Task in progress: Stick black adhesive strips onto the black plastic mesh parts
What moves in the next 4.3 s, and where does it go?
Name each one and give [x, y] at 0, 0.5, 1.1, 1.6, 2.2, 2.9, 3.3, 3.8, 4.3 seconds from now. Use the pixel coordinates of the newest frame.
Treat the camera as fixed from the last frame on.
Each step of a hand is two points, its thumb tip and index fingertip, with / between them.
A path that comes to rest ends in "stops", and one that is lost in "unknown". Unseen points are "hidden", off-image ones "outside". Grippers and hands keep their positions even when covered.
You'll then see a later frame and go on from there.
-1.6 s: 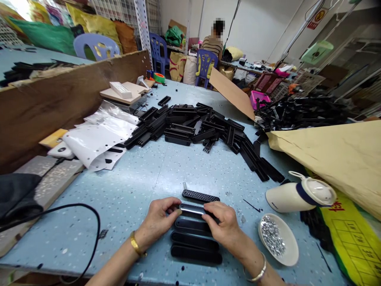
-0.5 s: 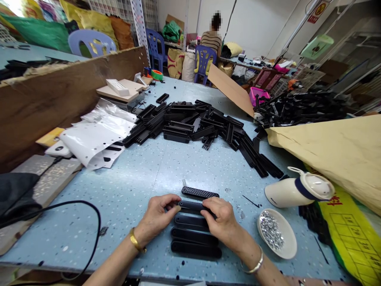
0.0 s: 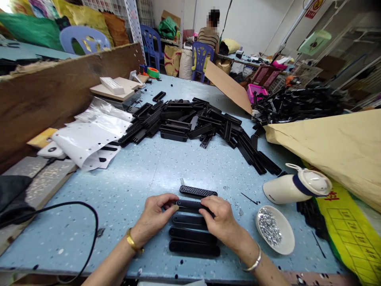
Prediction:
long black plastic part with adhesive strip: [190, 205] [190, 205] [191, 205] [191, 205] [191, 205] [192, 205] [193, 205] [200, 204] [200, 203]
left hand: [177, 205]/[180, 202] [177, 205]/[180, 201] [178, 197]/[181, 201] [180, 197]/[181, 204] [181, 200]/[184, 204] [181, 200]/[183, 203] [182, 200]/[183, 203] [188, 198]/[187, 199] [191, 198]/[185, 204]
right hand: [203, 208]/[198, 206] [203, 208]/[198, 207] [203, 208]/[198, 207] [203, 208]/[198, 206] [202, 208]/[198, 203] [202, 208]/[200, 202] [205, 209]/[201, 201] [219, 200]/[216, 203] [216, 195]/[212, 204]

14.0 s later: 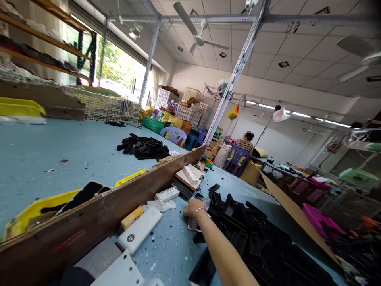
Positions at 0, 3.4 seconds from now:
bunch of white backing sheets: [122, 273] outside
clear plastic bag: [195, 218] outside

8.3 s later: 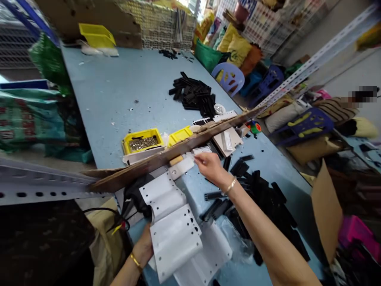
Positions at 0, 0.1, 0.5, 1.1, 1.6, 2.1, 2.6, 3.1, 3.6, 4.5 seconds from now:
bunch of white backing sheets: [171, 226] [173, 231] [186, 226] [196, 227] [206, 251] [219, 243] [216, 229] [222, 177] [150, 123] hidden
small white box: [202, 150] [202, 150] [202, 150] [202, 150] [202, 150] [202, 150] [202, 150] [202, 150] [207, 157] [218, 170]
left hand: [167, 219]/[169, 219] [168, 226]/[170, 223] [187, 238]/[188, 233] [198, 257]/[196, 239] [211, 259]/[211, 235] [220, 249]/[222, 234] [227, 242]/[221, 216] [227, 184]/[227, 171] [168, 131]/[155, 123] unknown
right hand: [194, 161]/[193, 163] [211, 182]/[211, 188] [209, 271]/[206, 253] [213, 233]/[216, 224] [211, 239]/[213, 231] [231, 229]/[229, 220] [221, 214]/[213, 212] [233, 172]/[219, 172] [199, 153]/[199, 149] [218, 163]/[212, 170]

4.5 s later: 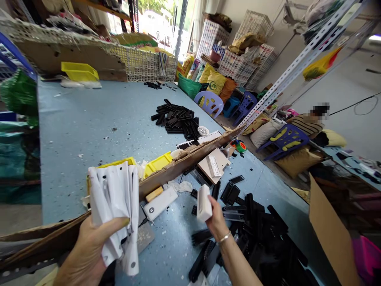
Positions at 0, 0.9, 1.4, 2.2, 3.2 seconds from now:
bunch of white backing sheets: hidden [73, 179] [97, 183] [120, 187] [110, 187]
small white box: [204, 203] [188, 183] stops
right hand: [202, 196]/[196, 205] [179, 190]/[178, 189] [189, 245]/[188, 242] [190, 263]/[188, 259] outside

